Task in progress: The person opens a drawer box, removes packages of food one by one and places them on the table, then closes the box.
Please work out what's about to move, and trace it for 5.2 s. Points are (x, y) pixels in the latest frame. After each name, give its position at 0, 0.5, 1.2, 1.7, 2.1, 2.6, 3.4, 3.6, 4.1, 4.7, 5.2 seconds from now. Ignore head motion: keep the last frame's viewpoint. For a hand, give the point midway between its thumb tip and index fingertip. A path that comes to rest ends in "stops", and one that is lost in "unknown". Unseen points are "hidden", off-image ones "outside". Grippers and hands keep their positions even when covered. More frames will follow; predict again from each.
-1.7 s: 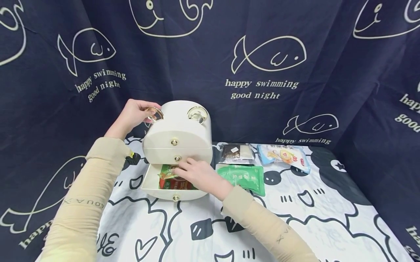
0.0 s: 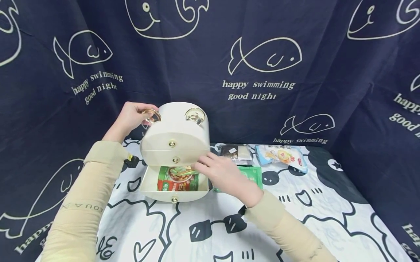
green and brown food packet: (184, 170) (203, 165) (233, 161) (258, 161) (272, 159) (282, 163) (282, 174) (283, 174) (284, 179) (285, 182) (285, 183)
right hand: (205, 166) (225, 162) (254, 159) (282, 159) (295, 161) (305, 167) (300, 175) (299, 176) (300, 185) (296, 189) (297, 193)

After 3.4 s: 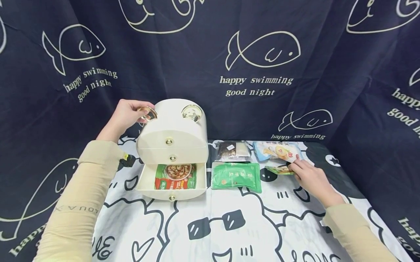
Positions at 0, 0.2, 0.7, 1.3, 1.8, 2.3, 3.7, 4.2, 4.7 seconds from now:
green and brown food packet: (281, 170) (282, 170) (283, 176) (283, 178) (284, 179) (284, 179) (288, 179) stops
right hand: (298, 171) (297, 172) (298, 181) (294, 185) (295, 189) (294, 191) (266, 183) (253, 180) (240, 177)

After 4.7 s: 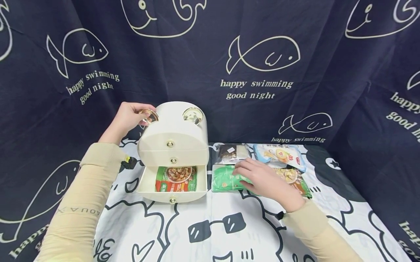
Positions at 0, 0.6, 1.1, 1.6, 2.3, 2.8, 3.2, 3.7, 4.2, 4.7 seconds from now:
right hand: (240, 179) (225, 179) (213, 179) (201, 183) (192, 187) (189, 188) (186, 188) (181, 186) (178, 188) (177, 185)

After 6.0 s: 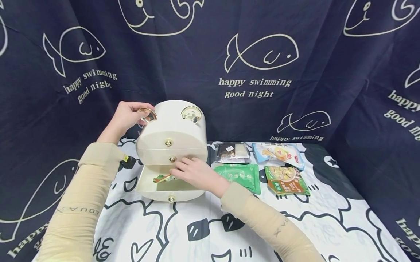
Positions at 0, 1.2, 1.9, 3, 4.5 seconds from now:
green and red food packet: (169, 177) (175, 172) (189, 167) (211, 173) (230, 190)
right hand: (178, 173) (188, 168) (204, 162) (229, 171) (242, 194)

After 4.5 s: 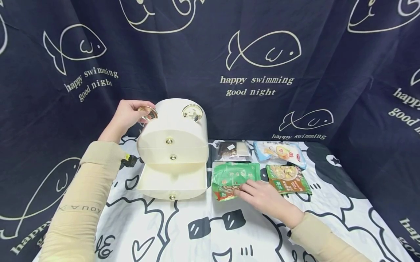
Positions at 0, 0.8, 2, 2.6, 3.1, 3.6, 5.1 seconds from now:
green and red food packet: (231, 189) (232, 200) (233, 207) stops
right hand: (243, 193) (242, 208) (242, 223) (240, 227) (232, 221) (219, 216) (183, 206)

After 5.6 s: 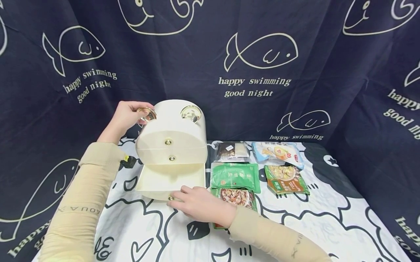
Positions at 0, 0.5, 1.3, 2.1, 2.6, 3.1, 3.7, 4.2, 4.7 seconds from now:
cream drawer with gold knob: (171, 183) (171, 183) (171, 183) (171, 183) (172, 181) (172, 179) (172, 177) (173, 175) (173, 173)
right hand: (178, 207) (174, 204) (172, 203) (172, 206) (174, 202) (176, 198) (176, 194) (176, 190) (176, 185)

